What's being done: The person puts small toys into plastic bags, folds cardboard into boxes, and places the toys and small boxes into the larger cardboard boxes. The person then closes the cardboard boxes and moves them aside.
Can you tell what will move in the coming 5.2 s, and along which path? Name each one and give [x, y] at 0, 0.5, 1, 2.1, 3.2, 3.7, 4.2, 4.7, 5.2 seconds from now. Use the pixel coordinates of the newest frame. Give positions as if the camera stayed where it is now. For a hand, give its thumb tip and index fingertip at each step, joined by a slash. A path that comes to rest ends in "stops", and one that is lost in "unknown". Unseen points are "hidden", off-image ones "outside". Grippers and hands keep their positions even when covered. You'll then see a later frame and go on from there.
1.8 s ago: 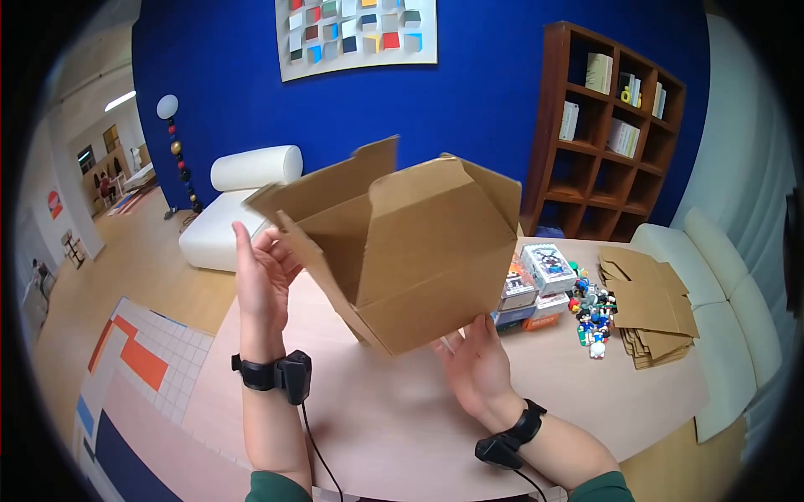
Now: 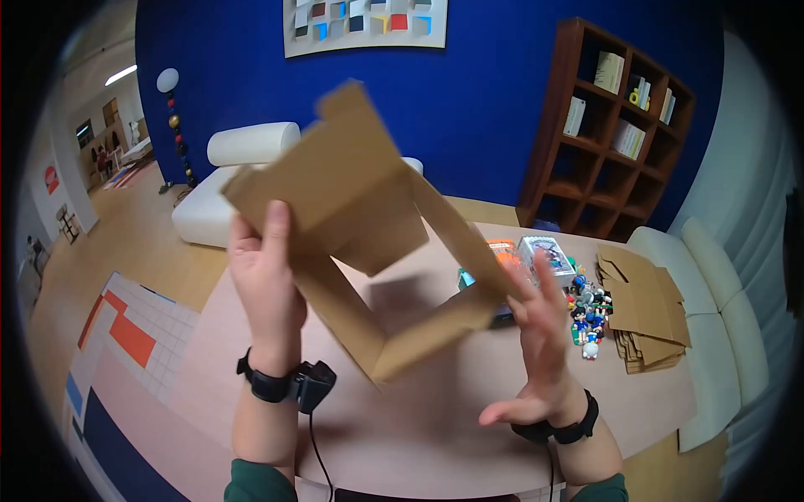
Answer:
brown cardboard box: [371, 245] [318, 253] [393, 292] [429, 325] [447, 334] [436, 339] [437, 345] stops
left hand: [280, 203]/[280, 184] [252, 261]/[251, 235] [316, 213]/[316, 194] [375, 336]/[420, 291] [421, 335]/[432, 282] [418, 330]/[427, 290] [424, 341]/[430, 293] [427, 368]/[436, 310] [418, 380]/[443, 295]
right hand: [462, 423]/[475, 320] [464, 304]/[516, 222] [482, 367]/[467, 341] [455, 313]/[485, 266] [506, 301]/[501, 292] [454, 324]/[470, 303] [451, 337]/[466, 326] [464, 346]/[468, 334] [463, 350]/[465, 332]

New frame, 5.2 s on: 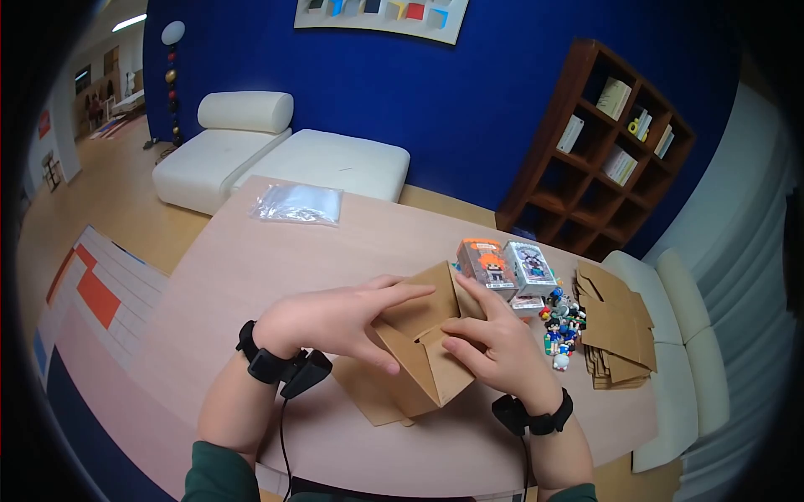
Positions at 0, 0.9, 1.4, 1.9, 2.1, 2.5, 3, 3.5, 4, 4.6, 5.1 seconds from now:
brown cardboard box: [427, 341] [427, 344] [436, 343] [400, 273] [395, 303] [369, 315] [386, 319] [401, 265] [396, 285] [380, 283] [404, 259]
left hand: [399, 373]/[434, 288] [393, 370]/[425, 298] [398, 363]/[432, 282] [341, 203]/[342, 155] [334, 204]/[341, 178] [295, 250]/[328, 241] [291, 185]/[300, 193] outside [393, 324]/[385, 282] [354, 319]/[336, 282] [428, 333]/[424, 293]
right hand: [448, 347]/[451, 329] [462, 345]/[455, 331] [499, 324]/[535, 287] [491, 326]/[515, 259] [480, 320]/[503, 256] [456, 370]/[472, 262] [470, 295]/[488, 289] [478, 291]/[475, 278] [397, 354]/[397, 334] [440, 318]/[430, 301] [456, 301]/[471, 269]

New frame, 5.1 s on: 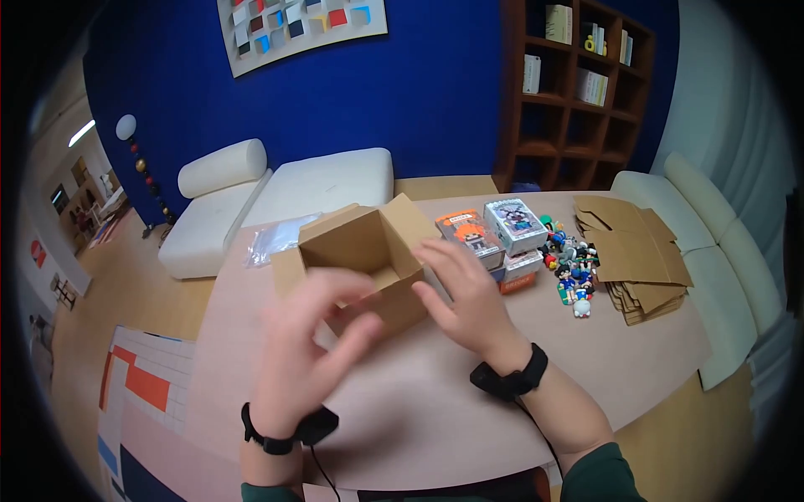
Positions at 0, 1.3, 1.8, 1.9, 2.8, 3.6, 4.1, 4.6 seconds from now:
brown cardboard box: [364, 264] [365, 280] stops
orange toy box: [469, 236] [336, 285] [337, 300] [337, 300] [337, 300] hidden hidden hidden
white toy box with a purple figure picture: [515, 225] [515, 225] [503, 223] [500, 223] [442, 205] [362, 296] stops
pale pink toy box: [523, 262] hidden hidden hidden hidden hidden [503, 247] [459, 218]
left hand: [379, 332]/[366, 295] [463, 366]/[487, 365] stops
right hand: [421, 288]/[423, 252] [344, 290]/[360, 272] [403, 243]/[401, 235] [444, 239]/[445, 226] [417, 257]/[436, 219] [381, 269]/[382, 248] [504, 272]/[517, 248] [484, 253]/[494, 207]

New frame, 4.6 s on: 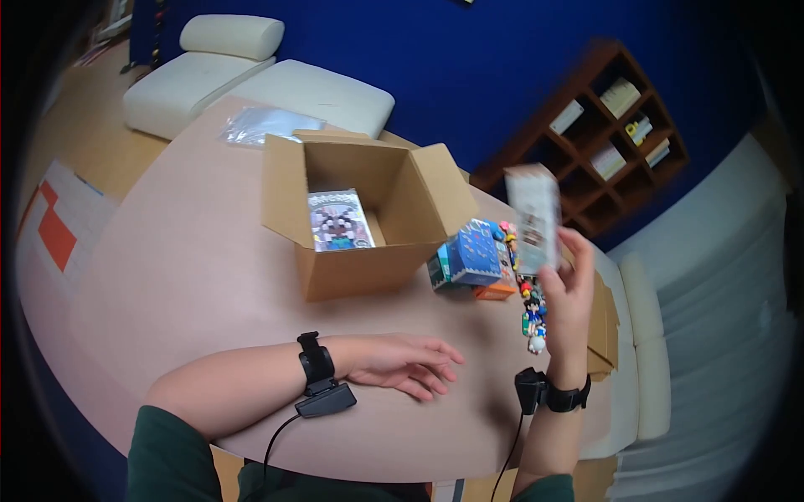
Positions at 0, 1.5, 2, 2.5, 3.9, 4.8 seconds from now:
brown cardboard box: [364, 220] [364, 220] [354, 235] [405, 240] [410, 262] [404, 252]
pale pink toy box: [533, 220] [468, 259] [476, 261] hidden [452, 269] hidden
left hand: [445, 359]/[458, 365] [383, 444]/[391, 439] [300, 156]/[316, 168] [374, 190]/[376, 169] [304, 116]/[383, 163] [404, 296]/[430, 249]
right hand: [538, 265]/[559, 228] [420, 317]/[440, 308] [417, 323]/[442, 306] [427, 320]/[451, 299] [535, 250]/[499, 219] [467, 290]/[467, 260]

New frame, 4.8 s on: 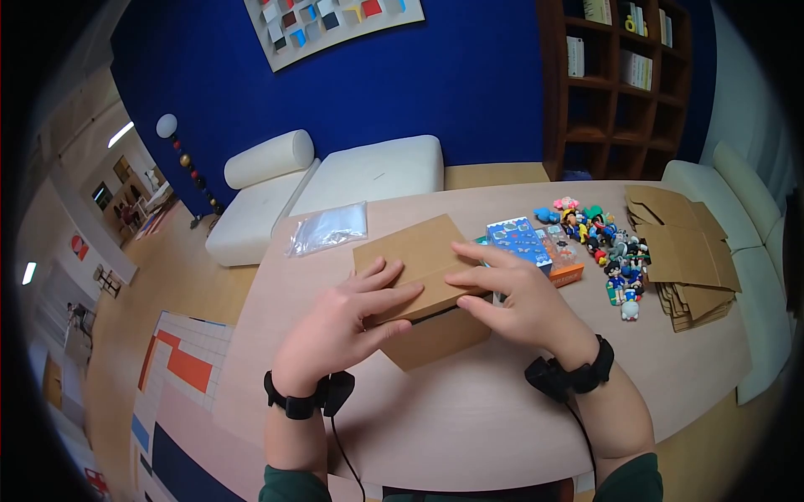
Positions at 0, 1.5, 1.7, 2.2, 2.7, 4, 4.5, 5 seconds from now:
brown cardboard box: [418, 289] [293, 297] [285, 289] [278, 291] stops
brown cardboard box: [682, 240] [682, 240] [682, 240] [682, 240] [680, 240] [456, 306] [440, 330] [450, 327]
left hand: [406, 326]/[414, 283] [298, 316]/[276, 282] [291, 305]/[272, 274] [430, 313]/[437, 321] [427, 314]/[438, 317] [288, 268]/[325, 236] [398, 303]/[370, 233] [423, 316]/[407, 258]
right hand: [464, 302]/[456, 276] [503, 267]/[496, 260] [499, 280]/[493, 268] [599, 257]/[595, 241] [662, 291]/[673, 264] [577, 317]/[571, 255] [487, 343]/[472, 243] [508, 306]/[481, 255]

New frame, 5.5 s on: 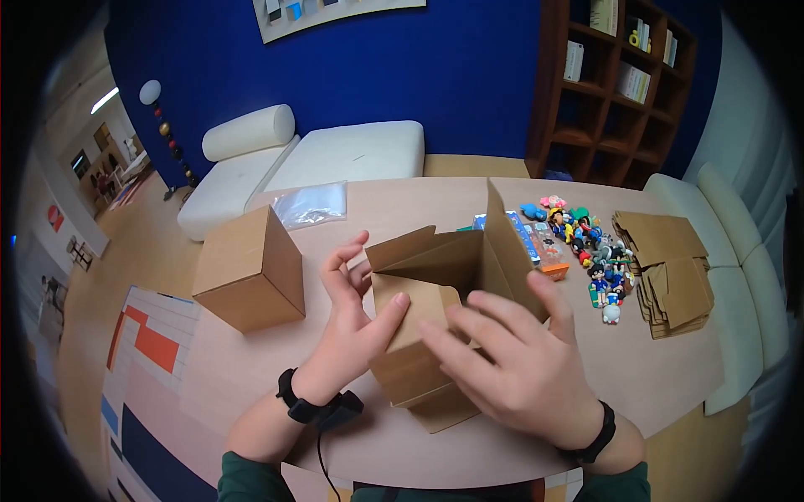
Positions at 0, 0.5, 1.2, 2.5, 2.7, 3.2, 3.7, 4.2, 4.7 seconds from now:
brown cardboard box: [440, 307] [452, 312] [444, 327] [451, 337] [449, 342] [445, 350] [460, 360] [469, 365] [473, 362]
left hand: [400, 297]/[357, 239] [405, 305]/[403, 290] [291, 267]/[388, 307] [336, 322]/[403, 261] [318, 312]/[406, 266] [335, 322]/[407, 304] [419, 350]/[422, 311] [431, 368]/[450, 354] [432, 361]/[447, 343]
right hand: [460, 358]/[441, 326] [439, 403]/[432, 328] [450, 372]/[462, 318] [472, 419]/[499, 402] [462, 457]/[500, 433] [467, 389]/[489, 367] [487, 377]/[520, 267] [512, 371]/[488, 297] [506, 351]/[511, 276]

